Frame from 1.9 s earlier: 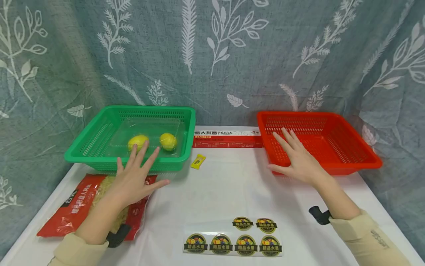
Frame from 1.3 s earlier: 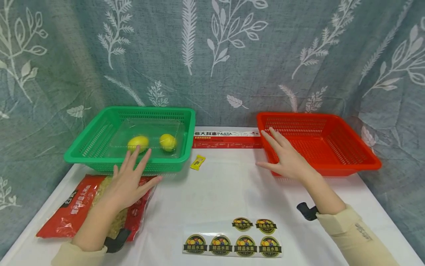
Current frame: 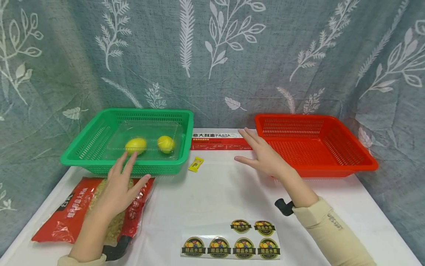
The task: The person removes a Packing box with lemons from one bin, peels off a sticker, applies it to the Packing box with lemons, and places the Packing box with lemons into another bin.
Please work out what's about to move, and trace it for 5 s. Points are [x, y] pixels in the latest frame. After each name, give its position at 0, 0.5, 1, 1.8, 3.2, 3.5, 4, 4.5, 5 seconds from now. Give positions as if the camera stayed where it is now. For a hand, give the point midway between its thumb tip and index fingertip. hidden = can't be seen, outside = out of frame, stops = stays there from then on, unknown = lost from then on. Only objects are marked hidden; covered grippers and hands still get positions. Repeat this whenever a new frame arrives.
left hand: [136, 162] [133, 163] [126, 162] [119, 167] [119, 160] stops
right hand: [228, 144] [216, 142] [204, 144] [192, 141] [173, 143] [169, 143] [165, 143] [160, 144] [153, 146]

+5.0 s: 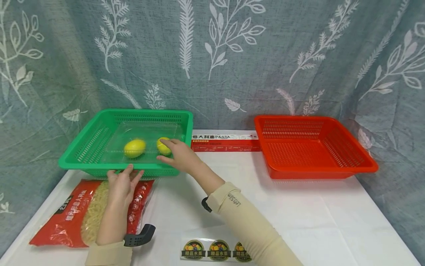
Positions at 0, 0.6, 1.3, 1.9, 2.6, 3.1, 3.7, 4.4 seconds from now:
right hand: [153, 148] [150, 147] [152, 144] [154, 142] [155, 142] stops

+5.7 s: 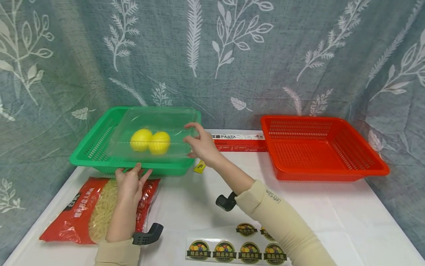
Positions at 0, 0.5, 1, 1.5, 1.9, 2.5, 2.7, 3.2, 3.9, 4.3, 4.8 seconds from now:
clear plastic box with two lemons: [154, 135] [165, 134] [179, 139] [196, 146] [207, 151] [223, 157] [227, 160] [235, 170] [235, 178] [233, 183] [232, 181]
right hand: [177, 132] [192, 132] [209, 136] [224, 144] [235, 150] [251, 159] [256, 161] [263, 170] [260, 180] [256, 183] [255, 182]

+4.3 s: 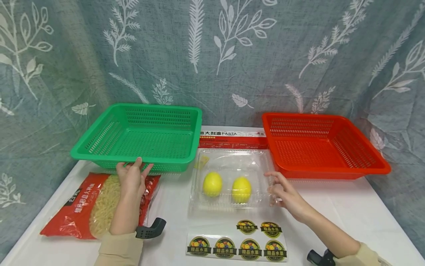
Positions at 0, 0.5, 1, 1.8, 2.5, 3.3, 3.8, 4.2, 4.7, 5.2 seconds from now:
left hand: [129, 155] [129, 154] [129, 153] [134, 157] [161, 177] [184, 194] [204, 209] [214, 220] [222, 234] [223, 237]
right hand: [256, 181] [255, 180] [256, 176] [262, 177] [265, 193] [250, 206] [245, 216] [242, 218] [239, 221] [237, 225]

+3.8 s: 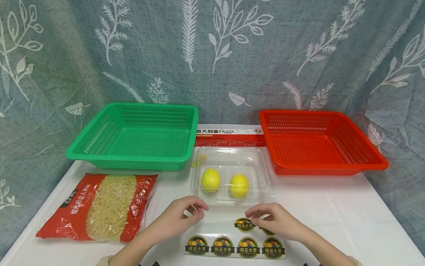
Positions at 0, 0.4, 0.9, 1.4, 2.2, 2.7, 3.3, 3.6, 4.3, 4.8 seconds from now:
round black and gold fruit sticker: [244, 225] [244, 225] [244, 225] [243, 228] [243, 229] [245, 230] [247, 230] [248, 228] [245, 219] [241, 216]
left hand: [198, 210] [209, 220] [216, 233] [217, 236] [217, 237] [217, 236] [217, 236] [217, 234] [221, 220] [223, 212]
right hand: [239, 216] [237, 218] [233, 220] [232, 224] [234, 223] [238, 222] [242, 221] [241, 218] [236, 210] [233, 205]

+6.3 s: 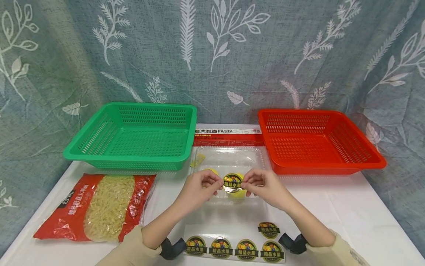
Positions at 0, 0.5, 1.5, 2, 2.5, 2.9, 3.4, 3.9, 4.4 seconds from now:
round black and gold fruit sticker: [233, 183] [231, 169] stops
left hand: [214, 182] [213, 171] [215, 164] [215, 164] [215, 164] [215, 165] [216, 167] [219, 166] [213, 167]
right hand: [232, 184] [231, 170] [230, 164] [230, 164] [229, 164] [229, 165] [227, 164] [223, 166] [229, 167]

